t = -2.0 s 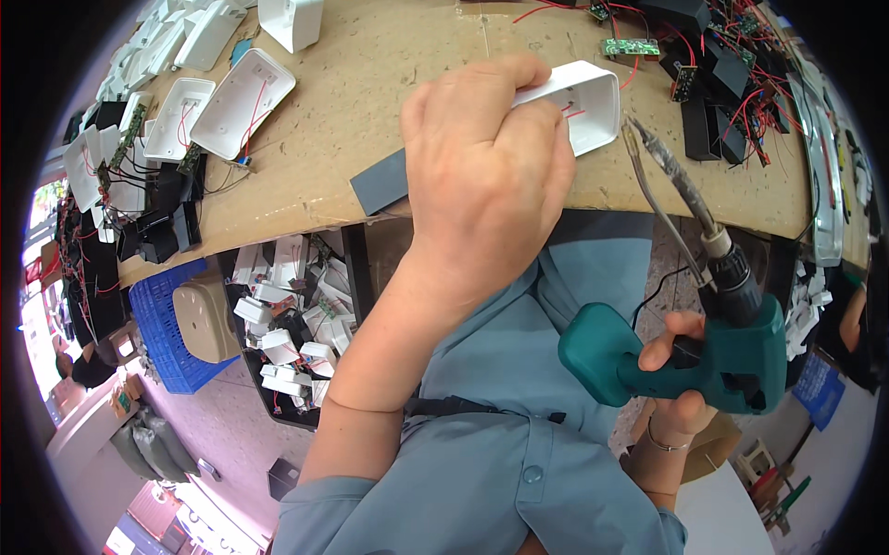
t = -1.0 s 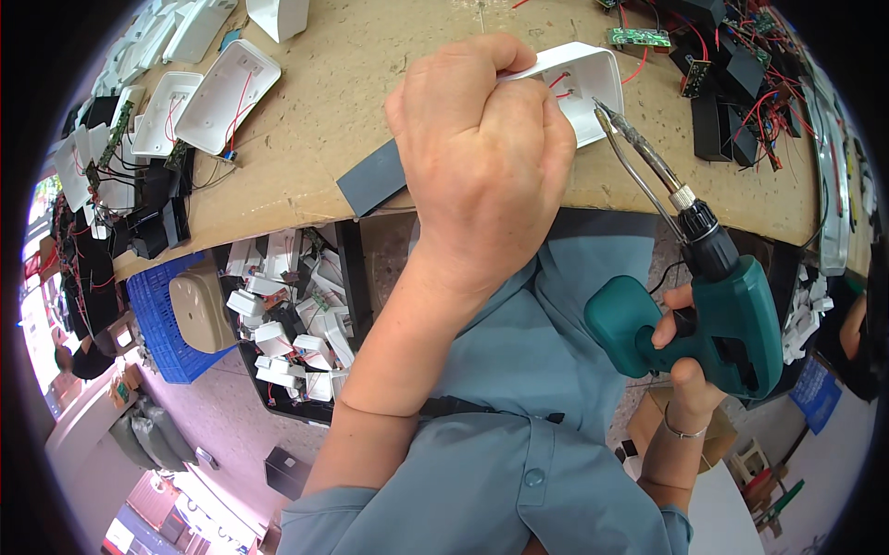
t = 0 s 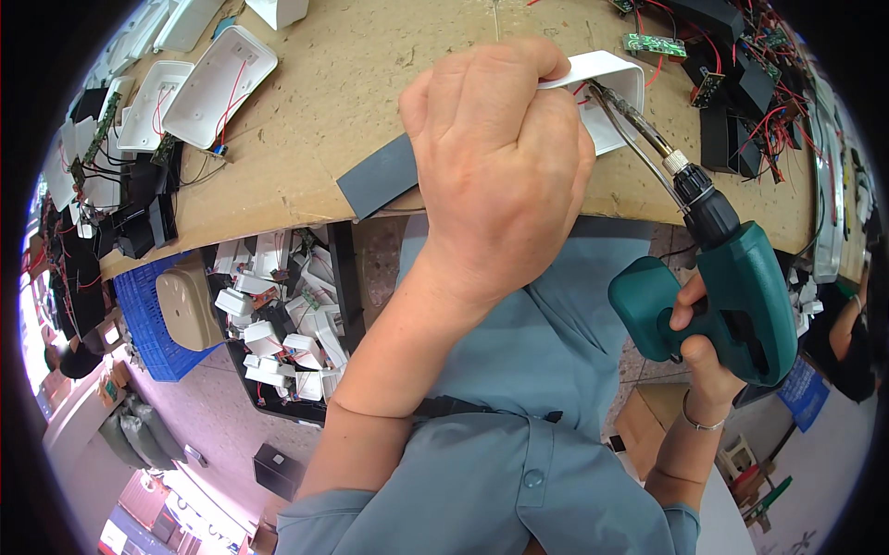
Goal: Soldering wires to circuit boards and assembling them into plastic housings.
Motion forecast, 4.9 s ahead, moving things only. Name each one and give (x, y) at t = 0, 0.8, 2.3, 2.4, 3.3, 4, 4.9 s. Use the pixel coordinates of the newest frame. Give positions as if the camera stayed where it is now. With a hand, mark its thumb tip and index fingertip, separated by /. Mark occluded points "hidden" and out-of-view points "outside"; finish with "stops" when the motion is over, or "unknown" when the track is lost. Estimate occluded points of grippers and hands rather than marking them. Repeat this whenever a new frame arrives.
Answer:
teal soldering gun: (739, 294) (745, 299) (744, 299) (744, 299) (746, 333) (738, 324) (739, 298)
right hand: (690, 349)/(703, 272) (688, 349)/(712, 271) (688, 350)/(713, 270) (688, 349)/(713, 270) (684, 386)/(714, 301) (687, 375)/(713, 289) (680, 350)/(706, 274)

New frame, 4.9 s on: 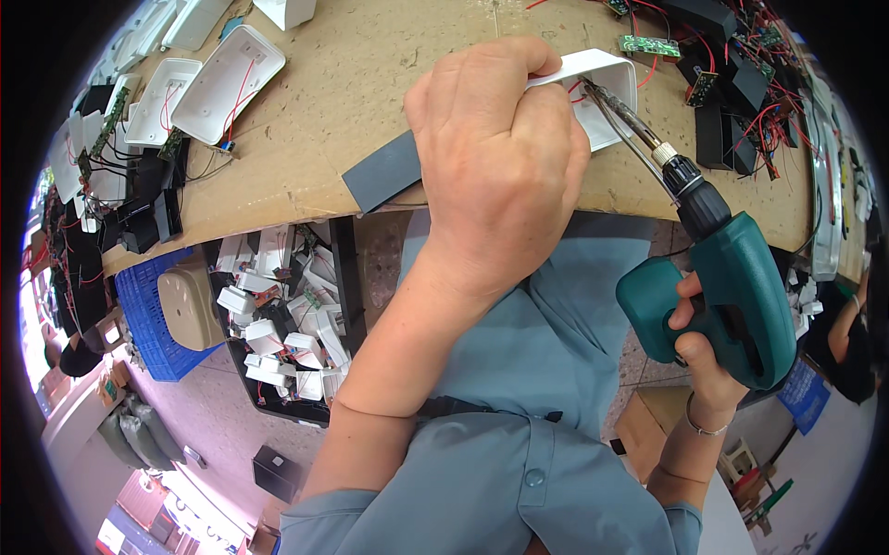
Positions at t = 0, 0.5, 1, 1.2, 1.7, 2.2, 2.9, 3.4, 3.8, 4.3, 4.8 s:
teal soldering gun: (736, 291) (737, 308) (749, 330) (755, 328) (763, 326) (762, 316) (759, 320) (759, 243) (705, 178) (708, 169) (770, 231)
white housing with wired board and black module: (585, 98) (585, 98) (586, 97) (571, 91) (121, 99) (164, 63) (197, 64) stops
white housing with wired board and black module: (229, 85) (229, 85) (229, 85) (229, 85) (229, 85) (229, 85) (234, 73) (540, 93) (548, 94) (551, 90) (561, 91)
right hand: (678, 343)/(703, 269) (682, 358)/(711, 269) (696, 385)/(716, 288) (702, 384)/(719, 286) (723, 365)/(741, 288) (723, 351)/(742, 276) (725, 360)/(742, 272) (756, 315)/(710, 192) (731, 234)/(657, 132) (736, 219)/(655, 126) (767, 300)/(714, 177)

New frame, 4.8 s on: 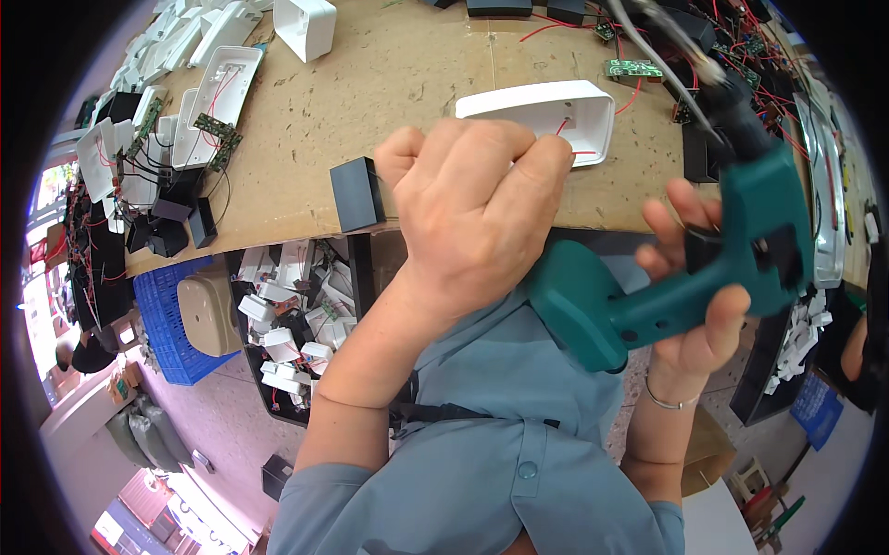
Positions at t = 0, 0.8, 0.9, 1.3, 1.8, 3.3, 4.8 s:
teal soldering gun: (750, 236) (697, 346) (694, 339) (696, 319) (694, 308) (693, 314) (780, 319)
white housing with wired board and black module: (539, 122) (558, 122) (556, 121) (557, 121) hidden (555, 119) (290, 325)
left hand: (547, 171)/(559, 154) (539, 132)/(530, 142) stops
right hand: (746, 301)/(697, 189) (633, 393)/(664, 312) (630, 385)/(663, 306) (628, 364)/(659, 294) (631, 353)/(657, 293) (624, 358)/(660, 285) (750, 366)/(760, 260)

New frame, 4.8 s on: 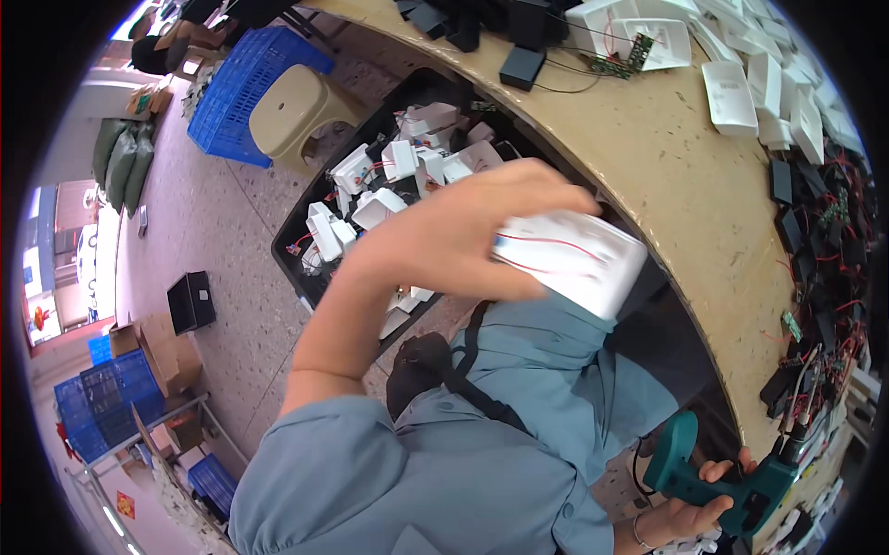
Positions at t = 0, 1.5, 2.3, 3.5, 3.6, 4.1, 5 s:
teal soldering gun: (750, 493) (765, 457) (767, 459) (765, 456) (763, 459) (762, 456) (767, 447)
bunch of wired white housings: hidden outside (254, 1) hidden hidden hidden hidden
white housing with red wires: hidden hidden outside outside outside outside (315, 220)
left hand: (535, 282)/(582, 211) outside (212, 19)/outside outside outside outside (327, 251)/(301, 204)
right hand: (728, 505)/(755, 460) (743, 466)/(763, 423) (743, 467)/(770, 426) (740, 472)/(763, 424) (740, 474)/(763, 427) (739, 464)/(764, 424) (747, 458)/(770, 412)

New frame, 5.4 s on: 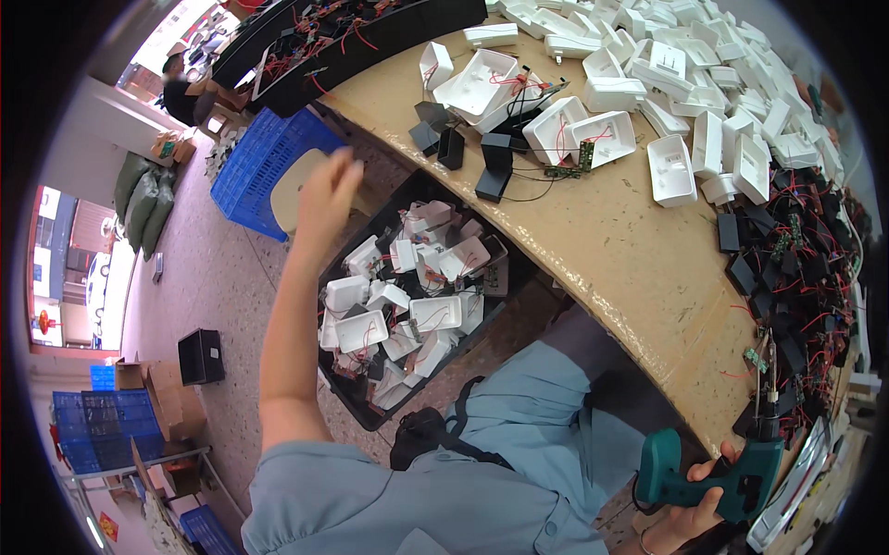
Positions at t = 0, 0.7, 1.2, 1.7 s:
teal soldering gun: (743, 479) (754, 467) (754, 457) (751, 470)
white housing with plug prongs: (435, 65) (326, 115) (355, 316) (363, 325)
left hand: (365, 173)/(355, 159) (320, 129)/(317, 106) (363, 339)/(356, 323) (437, 119)/(406, 80)
right hand: (719, 491)/(744, 449) (732, 481)/(754, 438) (732, 475)/(751, 428) (727, 487)/(750, 442)

